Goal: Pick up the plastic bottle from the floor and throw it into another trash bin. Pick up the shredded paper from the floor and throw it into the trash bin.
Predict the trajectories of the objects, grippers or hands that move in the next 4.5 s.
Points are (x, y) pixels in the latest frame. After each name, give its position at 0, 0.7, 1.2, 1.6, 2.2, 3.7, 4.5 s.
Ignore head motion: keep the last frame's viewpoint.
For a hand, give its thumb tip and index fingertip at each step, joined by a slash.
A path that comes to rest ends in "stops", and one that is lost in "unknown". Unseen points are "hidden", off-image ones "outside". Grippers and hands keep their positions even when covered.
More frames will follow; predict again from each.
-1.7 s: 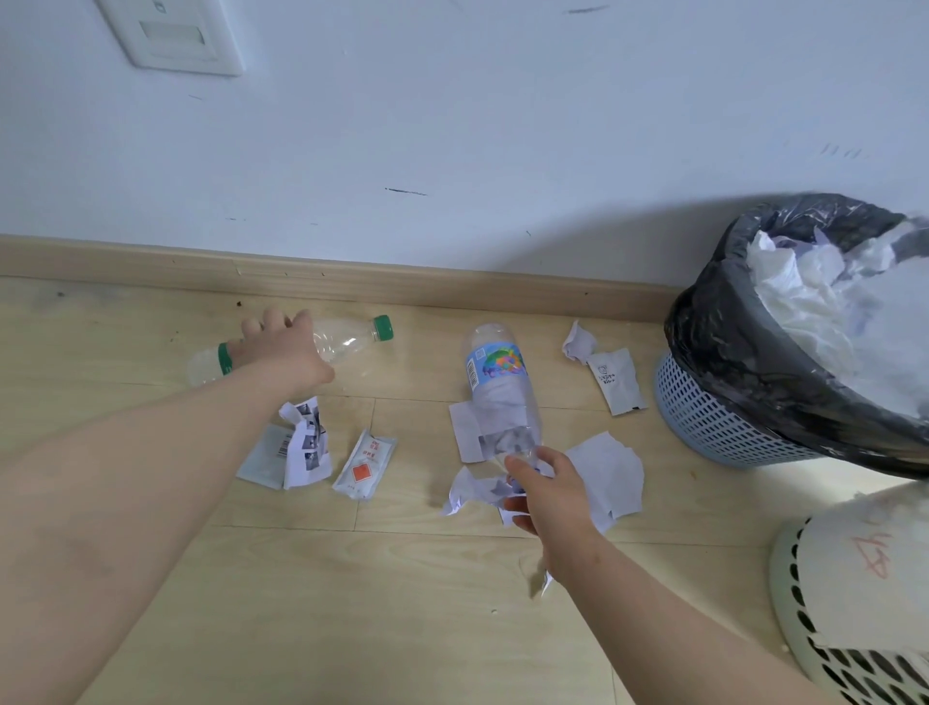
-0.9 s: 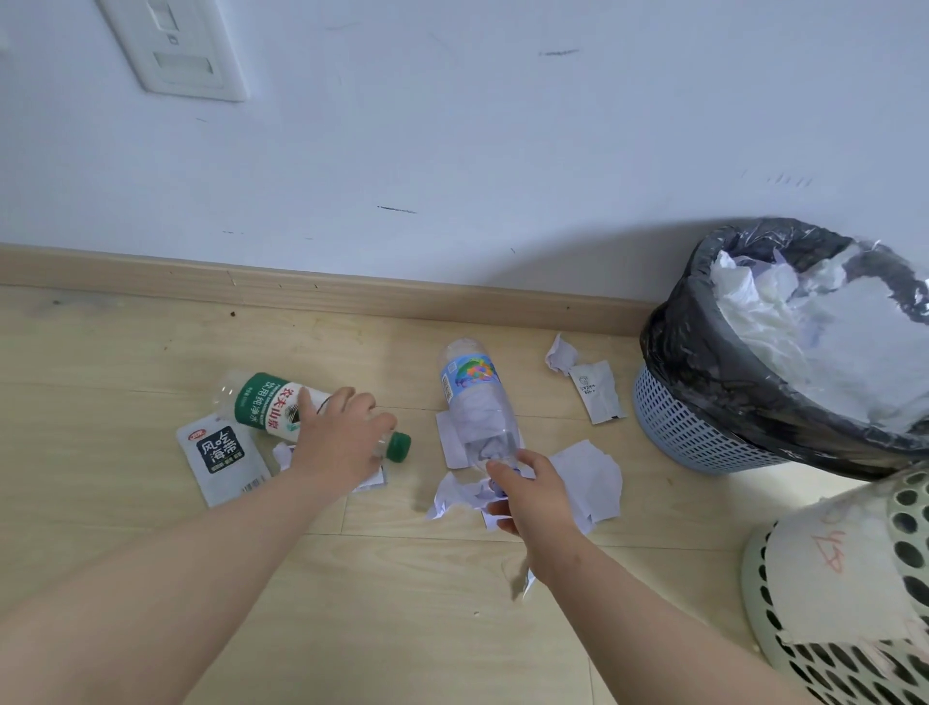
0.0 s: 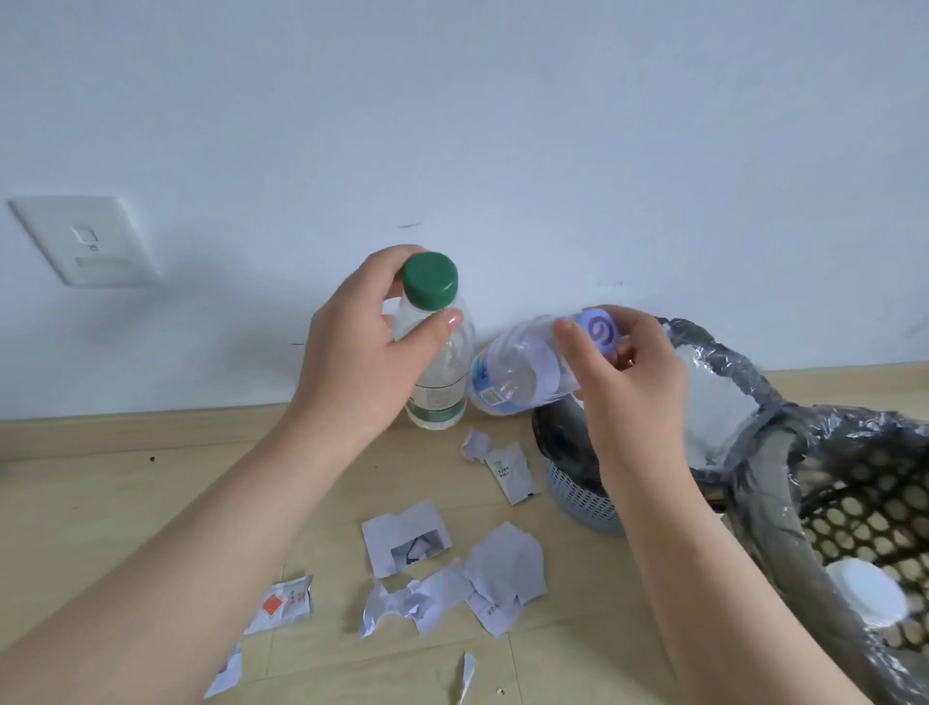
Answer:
clear plastic bottle with green cap: (436, 349) outside outside (920, 526) hidden hidden hidden
clear plastic bottle with blue label and purple cap: (534, 362) outside outside outside (799, 467) stops
white snack packet with black label: (137, 596) (137, 596) (137, 596) (137, 596) (137, 596) (137, 596) (316, 580)
small wrapper with orange diamond: (280, 603) (280, 603) (280, 603) (280, 603) (280, 603) (280, 603) (378, 561)
torn paper strip with black print: (226, 673) hidden hidden hidden hidden (216, 628) (327, 664)
crumpled white paper strip: (412, 602) (412, 602) (412, 602) (412, 602) (412, 602) (412, 602) (384, 642)
torn white paper piece: (498, 589) (498, 589) (498, 589) (498, 589) (498, 589) (478, 558) (459, 583)
plain white paper piece: (512, 557) (512, 557) (512, 557) (512, 557) (512, 557) (509, 538) (490, 544)
left hand: (461, 302)/(445, 257) outside outside (890, 497)/(916, 462) (857, 516)/(873, 515) (247, 648)/(205, 605) (326, 598)/(298, 569)
right hand: (557, 316)/(579, 319) outside outside (907, 523)/(919, 528) (905, 523)/(880, 535) (466, 570)/(483, 533) (379, 585)/(388, 535)

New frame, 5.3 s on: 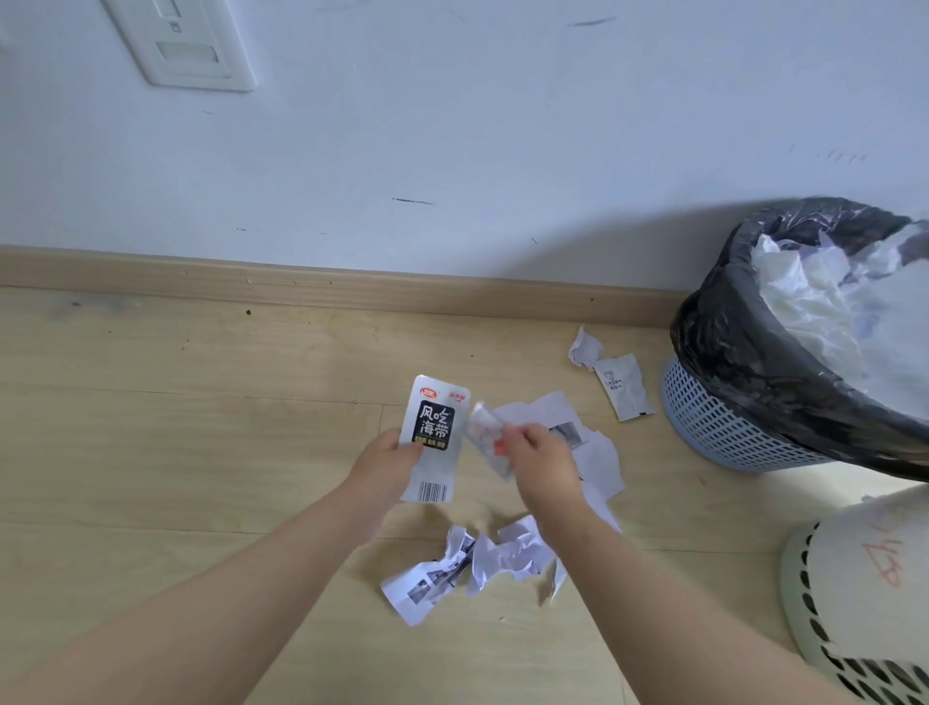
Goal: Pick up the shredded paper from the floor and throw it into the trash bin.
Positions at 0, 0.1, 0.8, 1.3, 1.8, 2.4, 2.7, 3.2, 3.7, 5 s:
white snack packet with black label: (433, 439) (450, 431) (912, 291) outside (922, 304) stops
small wrapper with orange diamond: (489, 439) (483, 409) (829, 274) stops
torn paper strip with black print: (428, 579) (428, 579) (428, 579) (428, 579) (451, 587) (486, 496) (568, 540) (544, 570) (530, 547) hidden
crumpled white paper strip: (508, 554) (508, 554) (508, 554) (508, 554) (508, 554) (580, 585) (580, 604) (564, 581) (543, 569) hidden
torn white paper piece: (599, 509) (599, 509) (599, 509) (599, 509) (599, 509) (586, 521) (590, 520) (598, 531) (585, 532) (594, 390)
left hand: (416, 442)/(428, 435) (440, 437)/(453, 426) (596, 338)/(614, 338) (548, 386)/(562, 387) (442, 630)/(458, 554) (451, 497)/(484, 467) (583, 560)/(568, 497) (552, 593)/(546, 537) (523, 534)/(541, 504) (508, 440)/(546, 405)
right hand: (508, 427)/(496, 449) (506, 398)/(486, 419) (881, 277)/(871, 288) (843, 299)/(864, 286) (500, 601)/(489, 526) (611, 481)/(614, 481) (583, 532)/(600, 481) (625, 523)/(616, 508) (611, 543)/(589, 491) (606, 400)/(594, 382)

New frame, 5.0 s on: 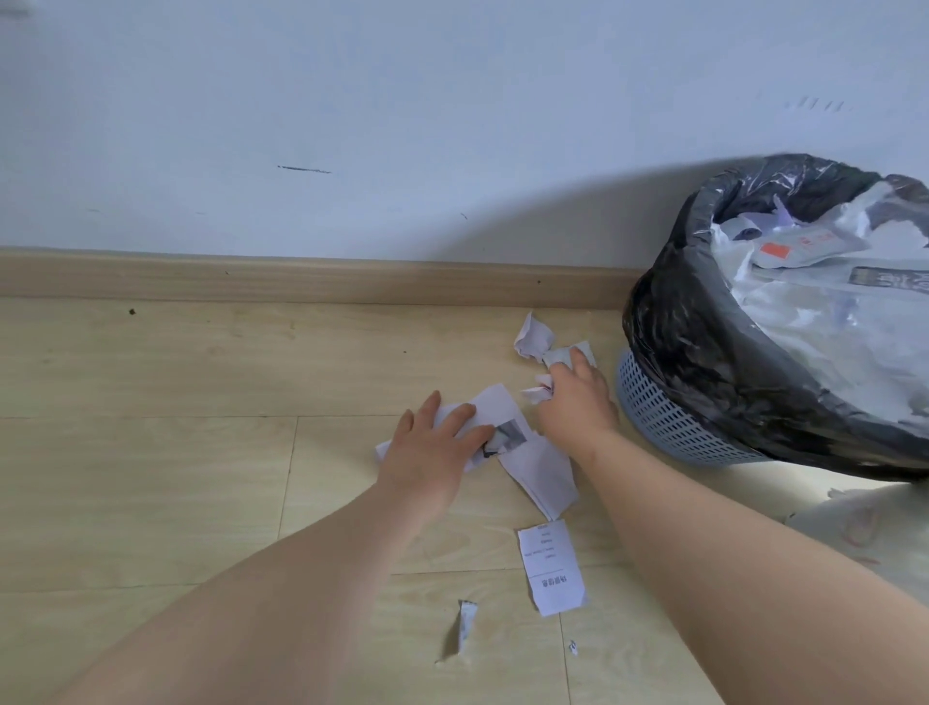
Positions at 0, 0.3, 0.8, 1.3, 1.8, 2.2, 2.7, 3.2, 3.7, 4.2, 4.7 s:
torn white paper piece: (540, 388) (554, 435) (513, 490) (629, 462) (550, 441) hidden hidden hidden hidden hidden hidden
plain white paper piece: (541, 474) (541, 474) (516, 496) (589, 498) (507, 521) hidden hidden hidden hidden hidden hidden
torn paper with grey photo: (486, 426) (485, 422) (438, 445) (412, 480) (481, 437) (523, 419) (556, 398) (916, 128) (746, 248) (753, 248) (796, 246)
left hand: (446, 449)/(489, 406) (421, 487)/(464, 451) (434, 466)/(428, 459) (396, 473)/(389, 466) (479, 405)/(497, 384) (491, 326)/(556, 360) (494, 302)/(518, 313) (702, 232)/(694, 237) (754, 307)/(730, 234) (652, 316)/(647, 249) (457, 582)/(465, 521)
right hand: (555, 398)/(544, 376) (572, 443)/(566, 421) (525, 490)/(521, 489) (609, 461)/(613, 461) (499, 431)/(493, 390) (536, 361)/(470, 374) (502, 360)/(495, 376) (889, 103)/(925, 96) (752, 258)/(777, 216) (784, 252)/(792, 211) (501, 608)/(477, 560)

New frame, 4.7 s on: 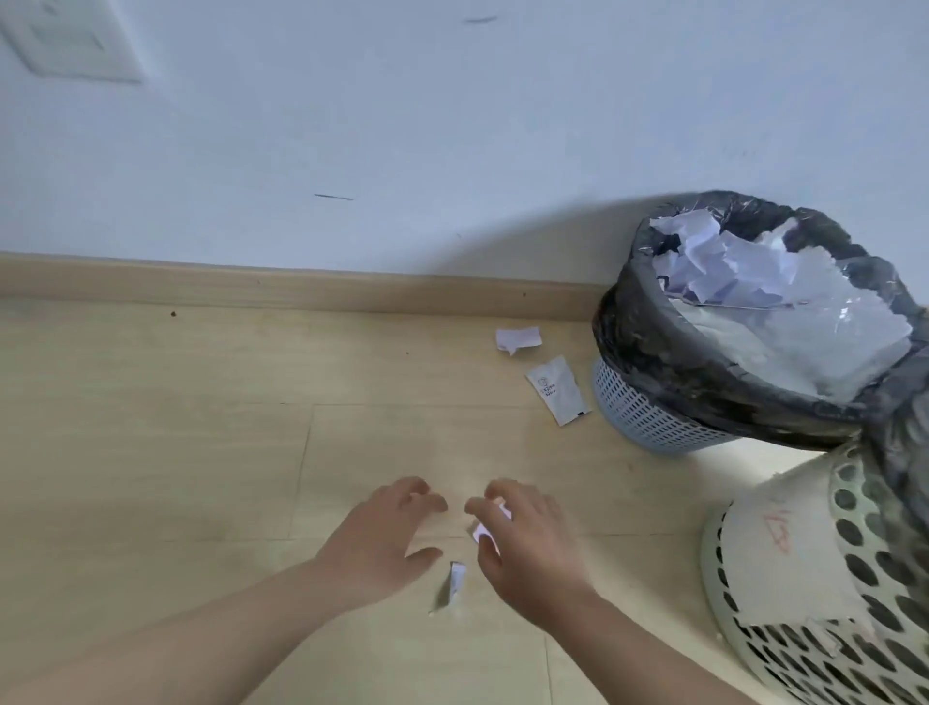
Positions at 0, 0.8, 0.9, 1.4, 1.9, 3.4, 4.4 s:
small crumpled paper scrap: (518, 339) (518, 339) (518, 339) (518, 339) (518, 339) (531, 436) (504, 495)
small grey-white sachet: (557, 390) (557, 390) (557, 390) (557, 390) (557, 390) (540, 381) (490, 504)
white paper slip with printed text: (488, 525) (506, 524) (526, 507) (488, 461) (428, 447) (426, 429) (392, 704)
thin wrapper sliver: (454, 583) (447, 558) (442, 509) (419, 469) (397, 430) hidden (376, 492)
left hand: (447, 540)/(455, 492) (441, 560)/(432, 563) (435, 508)/(433, 521) (472, 457)/(475, 461) (412, 432)/(411, 421) (403, 450)/(401, 448) (415, 497)/(399, 483)
right hand: (484, 564)/(464, 520) (502, 535)/(499, 516) (499, 507)/(509, 521) (460, 498)/(457, 480) (525, 448)/(520, 424) (523, 429)/(532, 434) (502, 504)/(503, 459)

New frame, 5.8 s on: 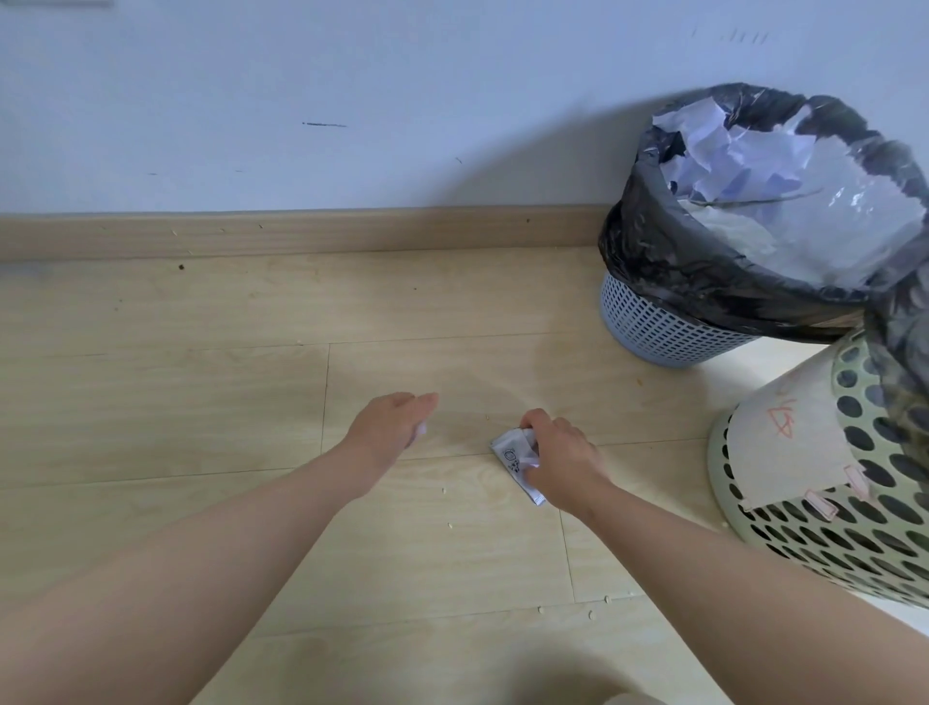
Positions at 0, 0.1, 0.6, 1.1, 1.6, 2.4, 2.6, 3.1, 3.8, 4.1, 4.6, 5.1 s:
small crumpled paper scrap: (528, 455) (529, 454) (560, 436) hidden hidden hidden hidden hidden hidden hidden hidden hidden
small grey-white sachet: (518, 462) (519, 463) (545, 392) (790, 52) (756, 204) (723, 197) (715, 195) (691, 190) stops
white paper slip with printed text: (420, 430) (416, 431) (503, 287) (626, 83) hidden hidden hidden hidden hidden hidden hidden hidden
left hand: (432, 396)/(409, 426) (423, 389)/(414, 432) (431, 305)/(435, 344) (602, 119)/(645, 83) (721, 184)/(758, 145) (704, 204)/(734, 167) (663, 198)/(692, 135) (584, 198)/(587, 162) outside unknown
right hand: (532, 460)/(523, 425) (530, 460)/(524, 428) (536, 398)/(552, 387) (802, 67)/(820, 52) (754, 238)/(784, 198) (749, 213)/(769, 170) (785, 170)/(810, 126) (718, 217)/(726, 191) outside/(897, 16) unknown

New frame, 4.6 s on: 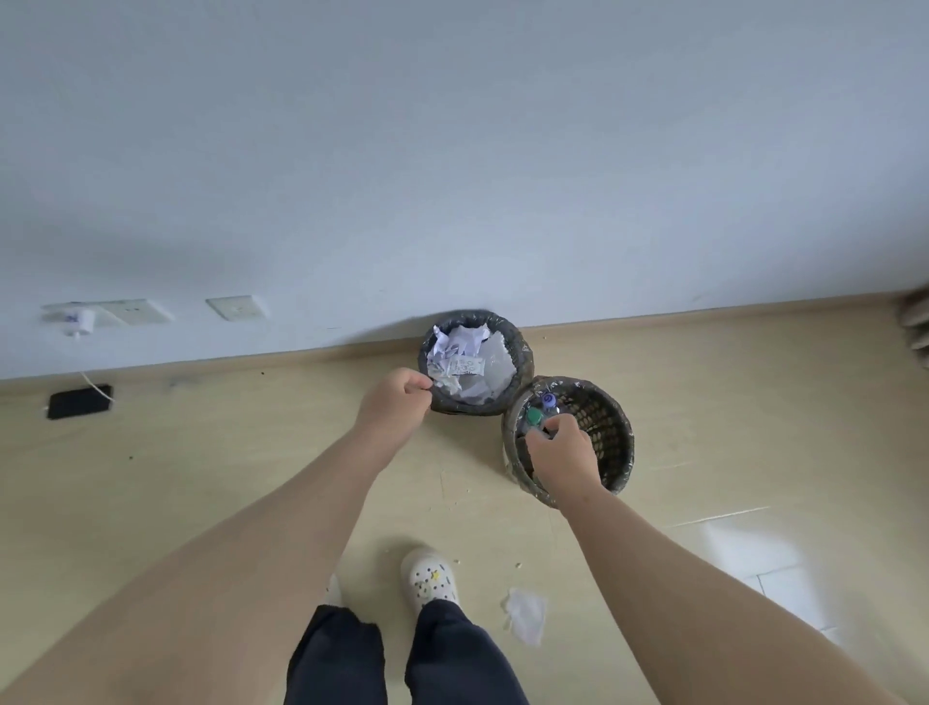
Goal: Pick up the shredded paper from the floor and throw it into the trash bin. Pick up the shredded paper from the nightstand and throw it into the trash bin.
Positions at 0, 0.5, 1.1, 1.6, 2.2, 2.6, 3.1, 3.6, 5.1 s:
white tissue piece: (525, 615) (525, 615) (525, 615) (480, 562) (458, 418) (493, 360) (503, 342) hidden hidden
left hand: (421, 394)/(433, 384) (472, 494)/(485, 491) (467, 562)/(473, 562) (465, 548)/(473, 545) (454, 413)/(458, 403) (455, 358)/(460, 351) (465, 343)/(469, 335) (386, 250)/(393, 239) unknown
right hand: (530, 434)/(535, 428) (529, 537)/(536, 525) (510, 597)/(534, 586) (476, 571)/(478, 559) (460, 423)/(454, 417) (498, 370)/(492, 372) (498, 352)/(500, 346) (425, 263)/(417, 261) unknown

